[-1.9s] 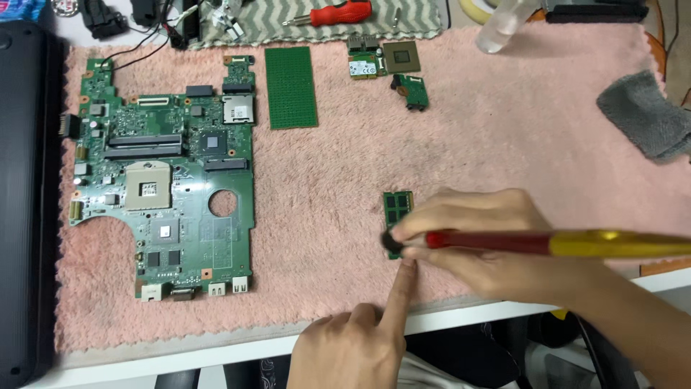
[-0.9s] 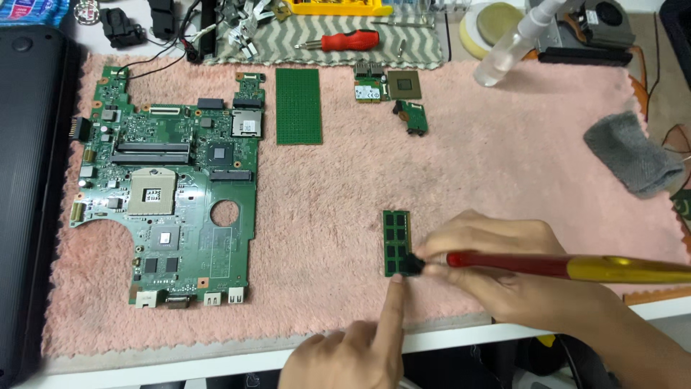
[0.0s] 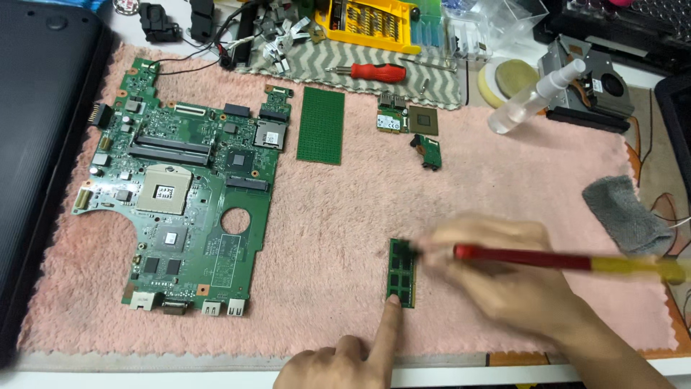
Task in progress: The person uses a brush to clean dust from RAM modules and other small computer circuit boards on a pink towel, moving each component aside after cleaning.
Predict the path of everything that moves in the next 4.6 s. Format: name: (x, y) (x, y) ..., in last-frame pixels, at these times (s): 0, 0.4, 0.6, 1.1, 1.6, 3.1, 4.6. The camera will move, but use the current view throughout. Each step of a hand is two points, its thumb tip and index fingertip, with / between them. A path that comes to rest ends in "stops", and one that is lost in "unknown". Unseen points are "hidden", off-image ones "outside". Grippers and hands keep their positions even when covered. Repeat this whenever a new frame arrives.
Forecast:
red and yellow handled brush: (518, 257) (508, 275) (510, 297) (460, 240) (466, 240) (469, 275) (596, 293)
green RAM module: (402, 273) (401, 272) (398, 270) (389, 268) (387, 265) (402, 268) (410, 283)
left hand: (369, 351)/(391, 297) (364, 351)/(390, 297) (369, 349)/(390, 298) (387, 317)/(377, 294) (384, 295)/(375, 288) (397, 327)/(392, 298) (402, 285)/(405, 253)
right hand: (425, 266)/(417, 248) (424, 295)/(414, 275) (427, 316)/(416, 299) (432, 254)/(419, 245) (422, 256)/(411, 241) (426, 291)/(427, 290) (501, 278)/(492, 259)

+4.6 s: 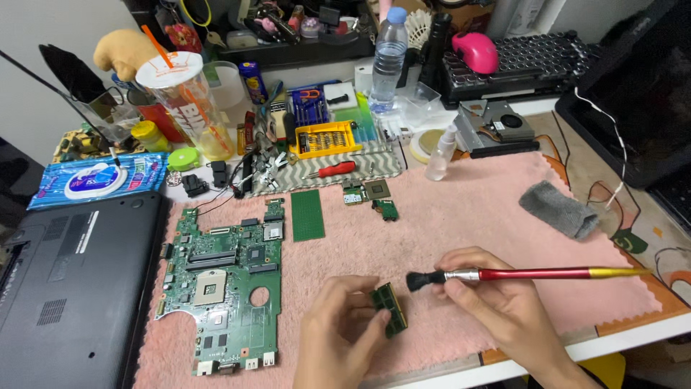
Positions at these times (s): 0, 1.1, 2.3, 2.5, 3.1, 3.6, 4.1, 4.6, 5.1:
red and yellow handled brush: (518, 274) (532, 331) (526, 262) (519, 255) (525, 254) (521, 258) (521, 257) (519, 255) (519, 249)
green RAM module: (390, 309) (401, 341) (382, 323) (369, 305) (353, 238) (357, 226) stops
green perforated circuit board: (307, 215) (307, 215) (307, 215) (307, 215) (307, 215) (307, 215) (307, 215) (305, 220) (332, 257)
left hand: (385, 313)/(379, 287) (394, 328)/(404, 313) (360, 289)/(379, 299) (347, 278)/(383, 300) (368, 256)/(345, 211) (358, 248)/(355, 192) (309, 250)/(309, 176) (308, 251)/(307, 169) (341, 300)/(330, 194)
right hand: (453, 285)/(442, 273) (448, 342)/(439, 322) (466, 278)/(462, 278) (472, 267)/(467, 265) (483, 261)/(478, 260) (477, 269)/(472, 264) (479, 269)/(475, 264) (475, 266)/(471, 262) (474, 258)/(466, 249)

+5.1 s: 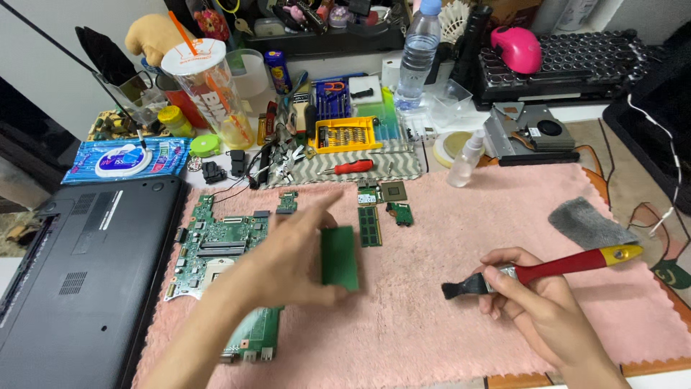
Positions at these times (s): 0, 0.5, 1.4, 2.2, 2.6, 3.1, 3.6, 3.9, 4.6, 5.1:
red and yellow handled brush: (542, 270) (544, 269) (540, 268) (542, 271) (544, 273) (544, 270) (546, 267) (533, 238) (450, 251) (453, 263)
green perforated circuit board: (340, 258) (398, 317) stops
left hand: (344, 303)/(342, 193) (408, 366)/(393, 270) (339, 207)/(319, 196) (305, 209)/(314, 200) (323, 198)/(320, 201) (341, 203)/(324, 192) (342, 208)/(326, 200) (355, 256)/(357, 236) (402, 365)/(377, 279) (399, 366)/(372, 276)
right hand: (491, 274)/(483, 263) (487, 280)/(487, 260) (486, 281)/(484, 263) (486, 285)/(486, 267) (487, 287)/(488, 269) (492, 283)/(490, 266) (493, 279)/(490, 263) (483, 269)/(466, 257) (405, 276)/(401, 267) (400, 290)/(393, 283)

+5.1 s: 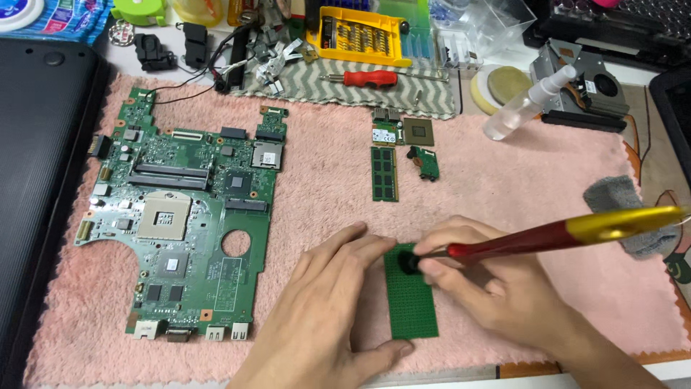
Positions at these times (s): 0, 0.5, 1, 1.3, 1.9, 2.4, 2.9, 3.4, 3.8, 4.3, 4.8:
red and yellow handled brush: (507, 244) (501, 228) (490, 235) (491, 242) (481, 275) (516, 258) (514, 295) (512, 317) (517, 335) (504, 295) (497, 328)
left hand: (408, 353)/(391, 244) (398, 352)/(387, 243) (399, 352)/(384, 236) (397, 353)/(381, 234) (398, 353)/(380, 228) (396, 349)/(382, 229) (395, 343)/(383, 230) (397, 345)/(384, 229) (392, 347)/(387, 229) (395, 356)/(391, 231) (395, 357)/(392, 237)
right hand: (425, 266)/(416, 255) (429, 245)/(422, 237) (413, 263)/(405, 252) (412, 270)/(404, 260) (408, 295)/(399, 286) (436, 277)/(430, 265) (435, 318)/(428, 307) (432, 314)/(426, 305) (432, 337)/(423, 329) (427, 309)/(425, 300) (415, 340)/(405, 326)

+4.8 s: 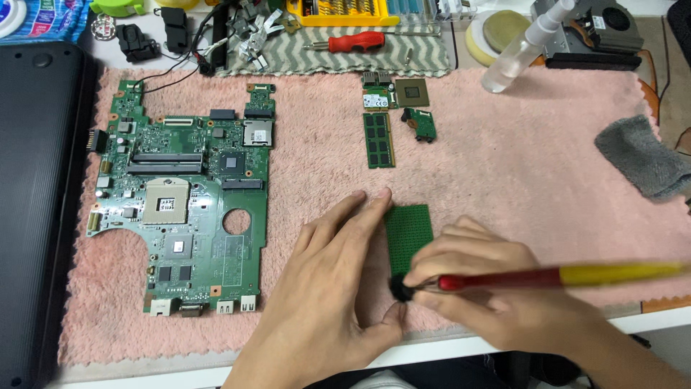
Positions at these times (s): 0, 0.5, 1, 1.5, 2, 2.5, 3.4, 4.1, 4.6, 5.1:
red and yellow handled brush: (500, 280) (506, 268) (526, 259) (533, 237) (544, 215) (549, 234) (515, 225) (505, 232) (516, 215) (517, 191)
left hand: (401, 317)/(388, 200) (397, 310)/(384, 193) (400, 310)/(390, 203) (400, 310)/(390, 205) (400, 307)/(389, 206) (401, 310)/(384, 208) (401, 312)/(382, 213) (399, 313)/(382, 213) (400, 312)/(382, 212) (411, 297)/(418, 258)
right hand: (417, 298)/(408, 286) (422, 273)/(419, 266) (441, 286)/(433, 280) (440, 254)/(431, 239) (454, 243)/(447, 233) (453, 244)/(453, 232) (440, 249)/(440, 238) (420, 255)/(417, 238) (429, 249)/(425, 239) (430, 243)/(426, 217)

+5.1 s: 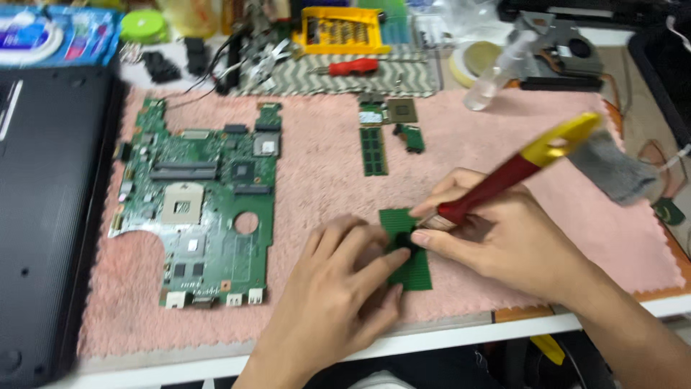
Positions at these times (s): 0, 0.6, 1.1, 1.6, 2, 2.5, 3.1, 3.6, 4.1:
red and yellow handled brush: (488, 189) (501, 183) (530, 220) (524, 215) (519, 214) (532, 194) (467, 181) (489, 171) (546, 217)
left hand: (401, 286)/(406, 251) (446, 319)/(422, 258) (429, 286)/(425, 264) (432, 294)/(418, 253) (412, 278)/(411, 256) (402, 290)/(389, 228) (395, 292)/(380, 274) (390, 291)/(373, 271) (413, 277)/(393, 245)
right hand: (417, 238)/(412, 217) (454, 213)/(442, 226) (480, 251)/(457, 235) (476, 243)/(452, 233) (470, 240)/(445, 229) (460, 225)/(446, 220) (415, 207)/(412, 201) (432, 200)/(432, 201) (499, 217)/(483, 208)

